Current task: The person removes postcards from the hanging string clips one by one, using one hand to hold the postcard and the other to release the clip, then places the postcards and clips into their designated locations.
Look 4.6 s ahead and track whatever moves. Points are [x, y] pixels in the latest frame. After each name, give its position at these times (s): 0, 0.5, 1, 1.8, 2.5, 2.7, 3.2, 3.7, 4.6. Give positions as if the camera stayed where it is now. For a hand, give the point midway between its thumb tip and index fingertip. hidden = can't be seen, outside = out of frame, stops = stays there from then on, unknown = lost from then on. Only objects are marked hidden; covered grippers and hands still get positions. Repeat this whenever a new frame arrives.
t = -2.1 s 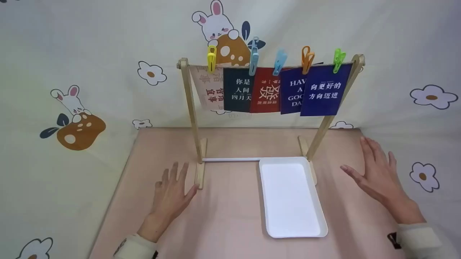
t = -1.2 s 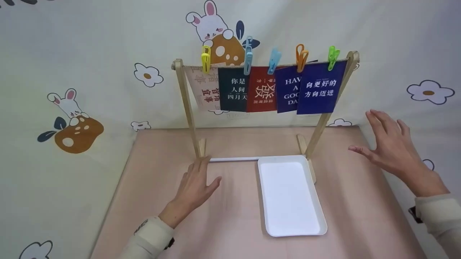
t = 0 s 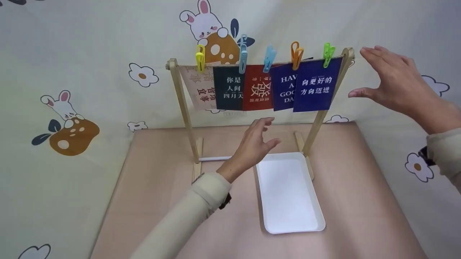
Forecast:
blue postcard with Chinese text: [316, 86] [316, 86] [316, 86] [317, 88] [316, 95] [310, 102] [295, 129] [270, 146] [241, 171]
green clothespin: [328, 55] [328, 55] [328, 55] [327, 54] [331, 47] [336, 43] [342, 57] [316, 94] [288, 148]
left hand: [274, 131] [289, 116] [297, 103] [298, 107] [297, 115] [293, 121] [277, 146] [254, 163] [230, 186]
right hand: [354, 75] [342, 53] [327, 49] [323, 50] [331, 47] [337, 42] [344, 51] [321, 98] [289, 149]

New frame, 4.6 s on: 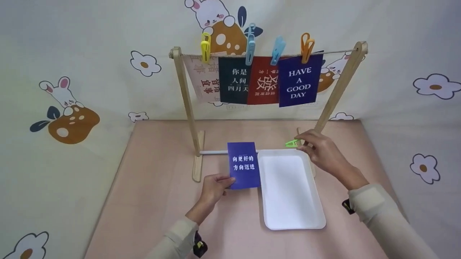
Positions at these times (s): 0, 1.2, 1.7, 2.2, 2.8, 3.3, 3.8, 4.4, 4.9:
blue postcard with Chinese text: [243, 165] [235, 180] [236, 179] [237, 185] stops
green clothespin: [292, 144] [285, 168] stops
left hand: [231, 180] [223, 194] [222, 193] [218, 189] [226, 177] [260, 145] [279, 110] [279, 94] [285, 103]
right hand: [293, 145] [285, 170] [285, 170] [286, 169] [290, 153] [293, 117] [296, 82] [300, 34] [302, 32]

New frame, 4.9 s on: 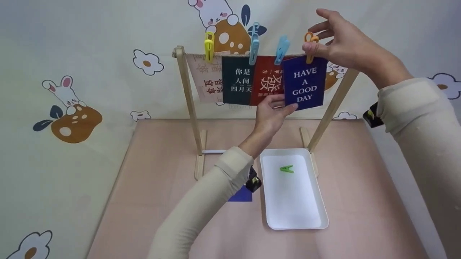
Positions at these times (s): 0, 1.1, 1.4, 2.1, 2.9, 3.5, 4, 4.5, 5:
blue HAVE A GOOD DAY postcard: [305, 83] [310, 89] [312, 95] [301, 121] [272, 154] [254, 172] [241, 180] [236, 186] [235, 186]
orange clothespin: [310, 47] [314, 48] [316, 41] [326, 56] [304, 109] [291, 137] [289, 161] [287, 176] [287, 180]
left hand: [288, 103] [294, 112] [295, 118] [282, 141] [256, 170] [239, 186] [229, 194] [224, 199] [222, 199]
right hand: [307, 30] [310, 42] [311, 33] [322, 54] [305, 113] [292, 140] [288, 164] [286, 177] [287, 182]

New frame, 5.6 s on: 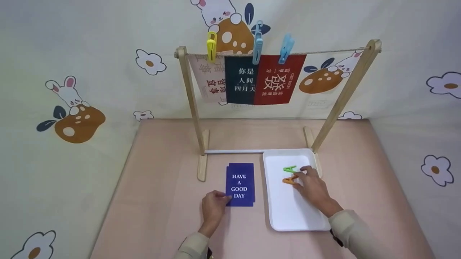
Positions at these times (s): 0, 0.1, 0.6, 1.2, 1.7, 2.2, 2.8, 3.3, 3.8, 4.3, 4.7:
left hand: [225, 199] [225, 198] [222, 197] [223, 182] [238, 166] [251, 146] [252, 110] [255, 102] [255, 95] [261, 103] [261, 105]
right hand: [291, 183] [291, 183] [293, 182] [290, 173] [289, 155] [293, 136] [291, 89] [289, 58] [284, 38] stops

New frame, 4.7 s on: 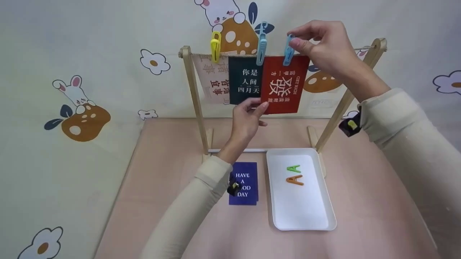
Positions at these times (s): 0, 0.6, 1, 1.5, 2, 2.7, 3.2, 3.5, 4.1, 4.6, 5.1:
red postcard: [283, 85] [287, 84] [287, 91] [282, 104] [276, 117] [269, 137] [261, 148] [253, 160] [242, 175] [240, 182] [239, 182]
bright blue clothespin: [289, 50] [295, 41] [302, 40] [306, 58] [303, 80] [294, 110] [295, 126] [294, 140] [291, 166] [293, 180] [294, 189]
left hand: [265, 104] [269, 107] [269, 113] [265, 124] [260, 137] [253, 154] [247, 164] [239, 174] [230, 189] [230, 195] [228, 194]
right hand: [288, 40] [297, 30] [307, 28] [312, 51] [309, 78] [298, 112] [299, 127] [297, 143] [292, 169] [293, 184] [295, 192]

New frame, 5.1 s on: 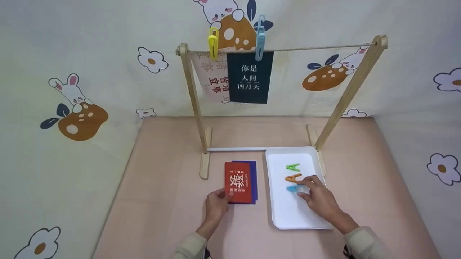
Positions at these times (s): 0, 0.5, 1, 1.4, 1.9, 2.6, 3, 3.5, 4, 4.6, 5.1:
left hand: [227, 193] [227, 193] [226, 193] [225, 191] [225, 192] [229, 174] [227, 159] [228, 141] [230, 122] [231, 102] [232, 91]
right hand: [295, 192] [298, 192] [298, 191] [296, 195] [294, 193] [285, 178] [281, 162] [279, 141] [278, 114] [267, 73] [257, 29]

